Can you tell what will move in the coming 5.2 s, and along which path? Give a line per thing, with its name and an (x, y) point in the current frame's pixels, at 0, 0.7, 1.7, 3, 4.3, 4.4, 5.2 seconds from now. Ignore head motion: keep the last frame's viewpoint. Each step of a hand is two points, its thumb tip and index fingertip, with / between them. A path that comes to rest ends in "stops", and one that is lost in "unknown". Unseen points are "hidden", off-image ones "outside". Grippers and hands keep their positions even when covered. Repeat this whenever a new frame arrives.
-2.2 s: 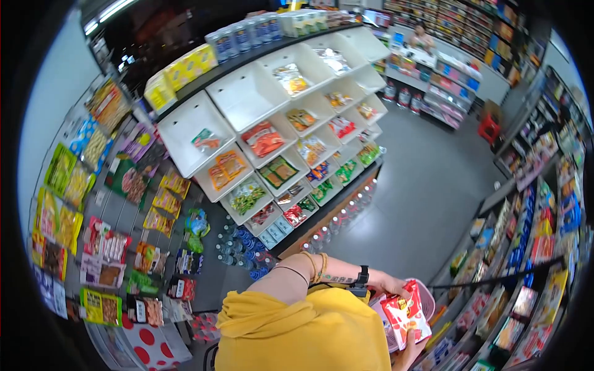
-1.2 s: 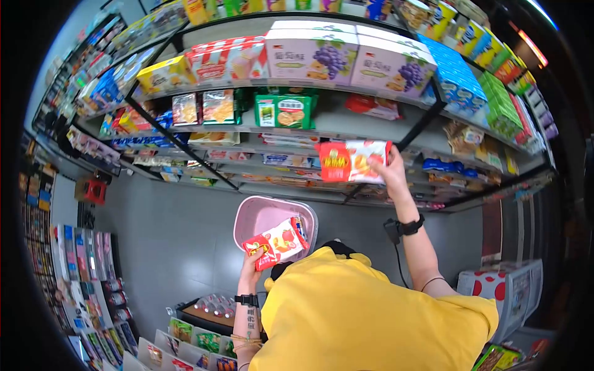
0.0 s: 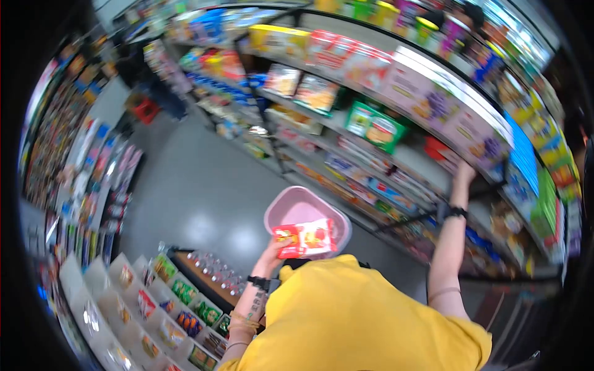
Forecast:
red and white strawberry pastry pack: (304, 238) (308, 238) (438, 179) (443, 172) (448, 177) stops
left hand: (292, 240)/(294, 230) (297, 239)/(299, 228) (308, 228)/(310, 225) (270, 260)/(270, 261) (281, 243)/(281, 244) (279, 247)/(279, 248) (260, 287)/(260, 289)
right hand: (464, 151)/(467, 149) (459, 159)/(477, 171) (446, 197)/(460, 184) (449, 172)/(451, 162) (380, 224)/(384, 208) (381, 208)/(390, 190) (370, 134)/(398, 132)

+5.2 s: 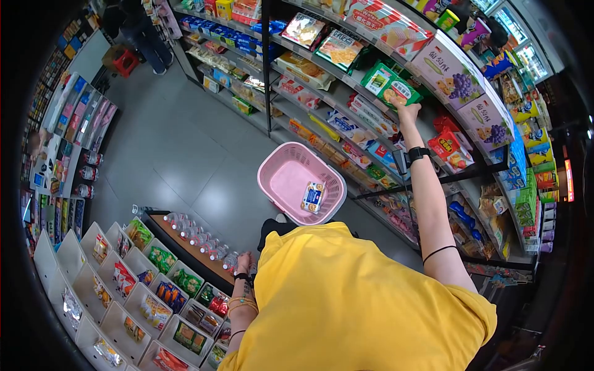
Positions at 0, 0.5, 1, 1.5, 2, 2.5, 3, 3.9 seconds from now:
left hand: (249, 250)/(249, 252) (243, 234)/(243, 235) (244, 239)/(245, 241) (248, 242)/(247, 245) (248, 222)/(246, 224) (247, 233)/(246, 236) (250, 277)/(250, 278) (245, 257)/(246, 258)
right hand: (390, 98)/(413, 101) (401, 91)/(419, 87) (400, 91)/(423, 94) (487, 233)/(464, 223) (497, 310)/(489, 310) (330, 200)/(330, 199) (310, 204)/(308, 201) (304, 203)/(310, 197)

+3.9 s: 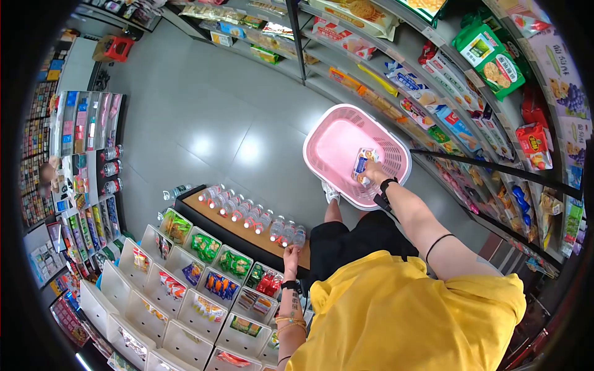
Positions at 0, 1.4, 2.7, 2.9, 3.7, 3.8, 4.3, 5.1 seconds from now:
blue and white Fustua cookie pack: (365, 165) (404, 258) (429, 253) (430, 237) (440, 202) (440, 200) (446, 209) (434, 213)
left hand: (297, 246)/(298, 246) (406, 257)/(406, 244) (413, 365)/(420, 360) (438, 347)/(438, 343) (470, 316)/(468, 313) (493, 298)/(491, 295) (421, 276)/(422, 265) (402, 330)/(406, 320)
right hand: (360, 177)/(367, 167) (424, 269)/(424, 254) (445, 263)/(443, 256) (447, 248)/(445, 241) (462, 210)/(458, 203) (461, 208)/(457, 201) (465, 217)/(463, 209) (454, 219)/(451, 211)

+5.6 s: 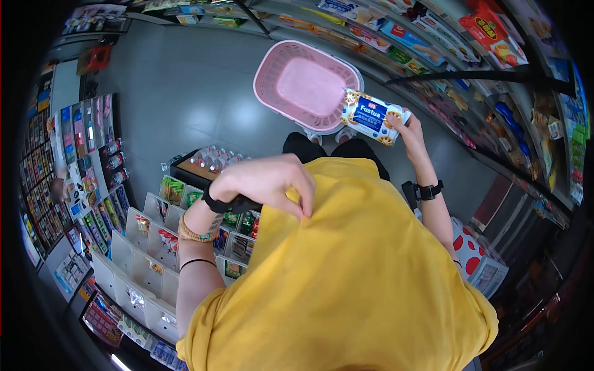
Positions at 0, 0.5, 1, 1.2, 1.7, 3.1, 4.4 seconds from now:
blue and white Fustua cookie pack: (373, 116) (372, 116) (371, 118) (373, 117) (374, 114) (394, 95) outside
left hand: (299, 220)/(302, 212) (289, 195)/(292, 182) (288, 187)/(302, 177) (291, 166)/(304, 150) (341, 225)/(359, 214) (356, 224)/(362, 219) (256, 162)/(257, 164)
right hand: (391, 116)/(392, 112) (388, 116)/(390, 114) (387, 118)/(389, 114) (389, 118)/(391, 114) (389, 116)/(391, 111) (416, 102)/(418, 89) (488, 8)/(502, 3)

